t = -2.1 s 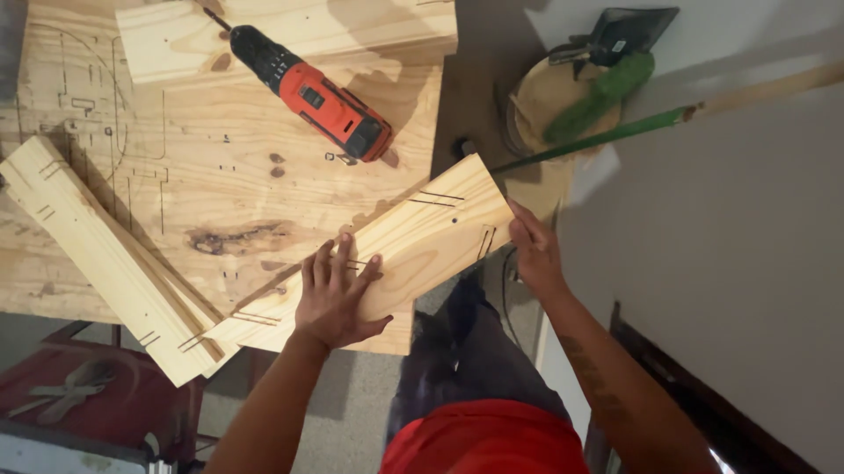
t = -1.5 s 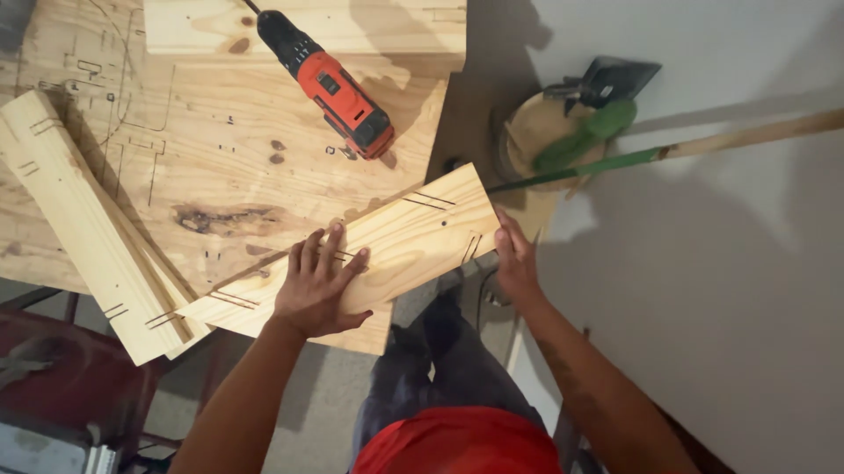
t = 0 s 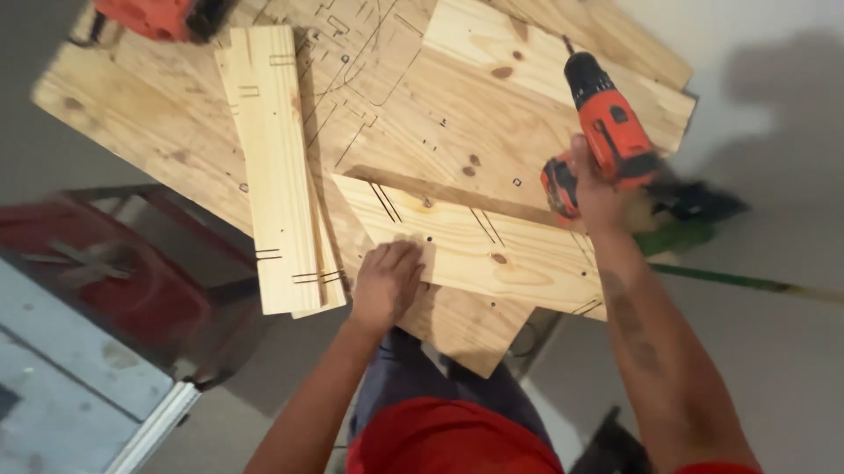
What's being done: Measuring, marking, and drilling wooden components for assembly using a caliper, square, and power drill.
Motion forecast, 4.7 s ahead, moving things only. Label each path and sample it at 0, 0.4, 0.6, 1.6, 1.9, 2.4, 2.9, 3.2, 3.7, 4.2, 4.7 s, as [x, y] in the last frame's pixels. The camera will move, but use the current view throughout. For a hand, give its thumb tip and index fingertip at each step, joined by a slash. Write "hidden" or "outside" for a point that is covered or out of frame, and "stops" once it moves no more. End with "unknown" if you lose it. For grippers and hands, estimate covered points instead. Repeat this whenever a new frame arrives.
orange and black cordless drill: [607, 129] [503, 274] [457, 260] [443, 250] [418, 248] [414, 245] [426, 244] [426, 246] [426, 246] [415, 246] [410, 253]
left hand: [427, 266]/[424, 246] [427, 242]/[423, 233] [424, 236]/[418, 237] [430, 243]/[436, 234] [431, 242]/[436, 234] [426, 241]/[432, 234] [423, 236]/[425, 239] [429, 234]/[425, 235] [436, 235]/[425, 238] stops
right hand: [571, 165]/[572, 169] [510, 286]/[533, 316] [465, 281]/[485, 300] [446, 270]/[466, 199] [436, 268]/[425, 259] [433, 265]/[430, 260] [436, 274]/[432, 253] [439, 275]/[435, 254] [438, 279]/[436, 258] [430, 280]/[429, 260] [431, 290]/[432, 270]

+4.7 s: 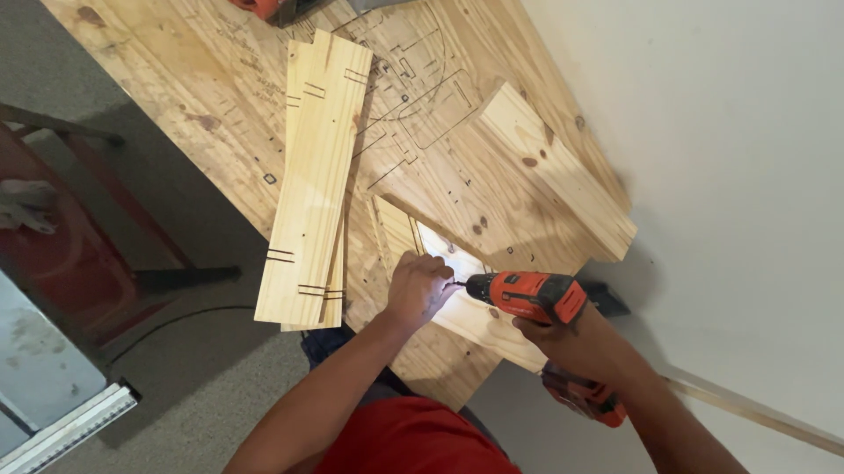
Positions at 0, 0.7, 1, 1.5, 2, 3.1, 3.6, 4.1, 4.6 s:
orange and black cordless drill: [531, 299] [542, 301] [544, 301] [618, 328] [635, 378] [640, 381] [633, 374] [638, 375] [645, 374]
left hand: [456, 285]/[447, 283] [465, 288]/[462, 274] [465, 288]/[460, 279] [469, 289]/[466, 282] [535, 332]/[540, 324] [564, 336]/[566, 336] [553, 346]/[553, 345] stops
right hand: [514, 334]/[515, 316] [526, 337]/[529, 323] [531, 329]/[536, 317] [598, 347]/[585, 347] [617, 399]/[622, 407] [614, 390]/[627, 406] [610, 388]/[617, 396] [628, 385]/[630, 374] [619, 394]/[628, 378]

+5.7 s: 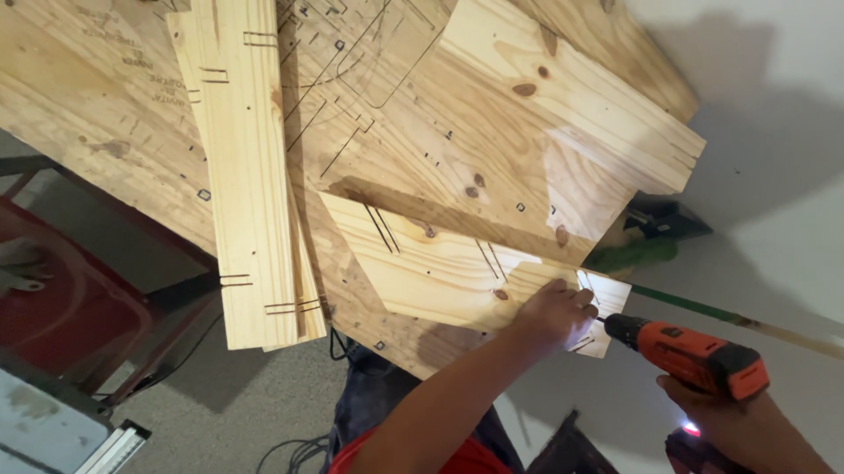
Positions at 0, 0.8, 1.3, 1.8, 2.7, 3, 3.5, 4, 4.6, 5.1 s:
angled pine board with slot cuts and knots: [475, 276] [475, 276] [475, 276] [475, 276] [475, 276] [475, 276] [475, 276] [475, 276] [476, 290] [461, 314]
orange and black cordless drill: [690, 359] [700, 366] [713, 373] [726, 382] [804, 373] [841, 303] [670, 217] [698, 207] stops
long black screw: hidden hidden [596, 319] [601, 321] hidden hidden hidden hidden [585, 191] [572, 197]
left hand: [578, 326]/[586, 316] [580, 324]/[590, 317] [576, 320]/[592, 318] [576, 319]/[593, 319] [599, 321]/[590, 323] [580, 326]/[580, 324] [584, 335]/[577, 336] [562, 273]/[550, 280] [522, 247]/[543, 205] [495, 362]/[585, 324]
right hand: [663, 380]/[668, 386] [672, 386]/[678, 379] [682, 393]/[679, 389] [691, 400]/[700, 407] [752, 389]/[736, 374] [743, 298]/[753, 292] [605, 222]/[619, 195] [653, 249]/[654, 230] [589, 370]/[617, 289] [618, 384]/[659, 304]

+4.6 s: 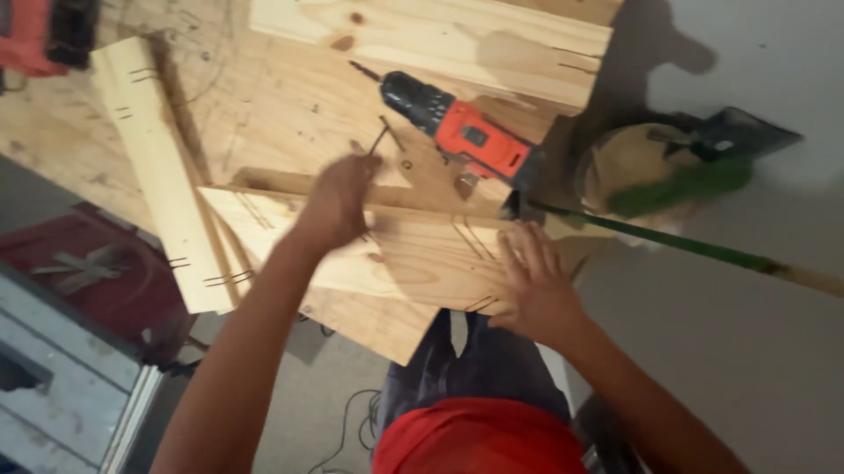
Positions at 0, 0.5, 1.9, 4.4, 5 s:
angled pine board with slot cuts and knots: [369, 253] [318, 276] outside [97, 409] [97, 409]
silver vernier caliper: hidden hidden hidden [309, 452] [59, 430]
long black screw: [377, 141] [359, 152] hidden hidden hidden
left hand: [376, 207]/[384, 160] [330, 320]/[383, 280] outside outside/[78, 472] [53, 447]/[48, 439]
right hand: [487, 329]/[497, 240] [476, 342]/[499, 254] [150, 419]/[160, 396] outside/[322, 470] [76, 433]/[66, 415]

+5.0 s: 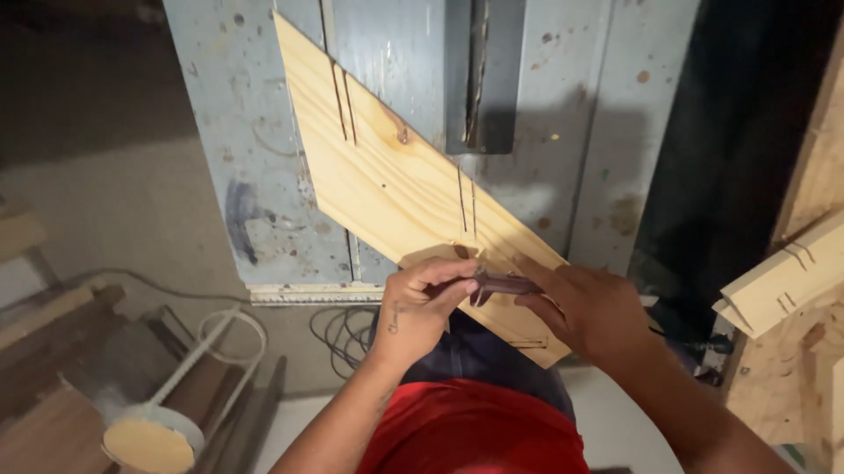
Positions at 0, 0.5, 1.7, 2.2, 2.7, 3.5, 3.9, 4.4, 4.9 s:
silver vernier caliper: [534, 286] [546, 242] [550, 220] [545, 216] [541, 213] [538, 194] [538, 189] [538, 211] [538, 247]
left hand: [478, 282]/[475, 261] [464, 242]/[445, 247] [464, 223]/[437, 231] [462, 224]/[436, 233] [459, 222]/[436, 231] [452, 193]/[428, 209] [453, 192]/[424, 207] [453, 220]/[428, 228] [457, 246]/[431, 257]
right hand: [521, 297]/[517, 254] [514, 255]/[517, 229] [517, 227]/[522, 202] [517, 223]/[518, 199] [518, 224]/[518, 198] [512, 220]/[524, 190] [513, 215]/[522, 187] [512, 239]/[522, 208] [513, 272]/[517, 239]

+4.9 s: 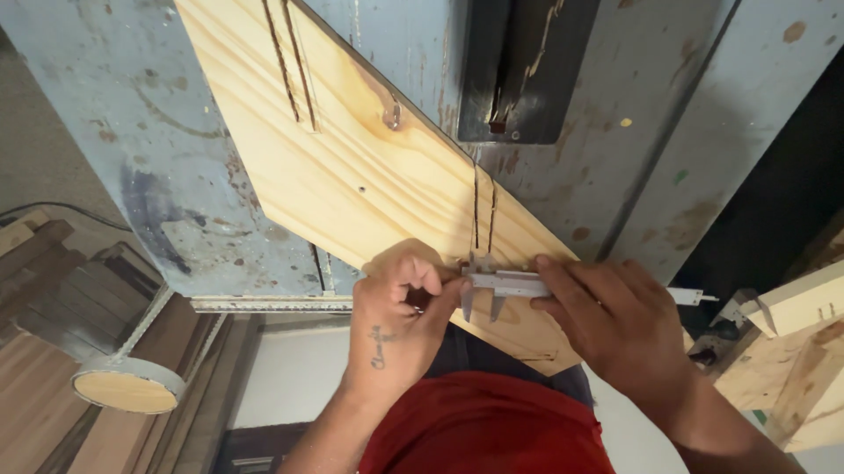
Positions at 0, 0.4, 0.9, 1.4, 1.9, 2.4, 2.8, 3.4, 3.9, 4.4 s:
left hand: [464, 276]/[429, 303] [469, 275]/[432, 294] [470, 275]/[429, 300] [469, 276]/[426, 297] [468, 276]/[423, 299] [469, 275]/[423, 296] [465, 272]/[419, 293] [467, 272]/[419, 292] [462, 273]/[414, 293] [464, 282]/[414, 308]
right hand: [534, 304]/[543, 263] [538, 299]/[543, 256] [544, 291]/[541, 257] [545, 294]/[543, 259] [546, 296]/[541, 260] [545, 295]/[541, 259] [542, 293]/[542, 258] [541, 294]/[540, 258] [542, 296]/[539, 256] [535, 312]/[540, 264]

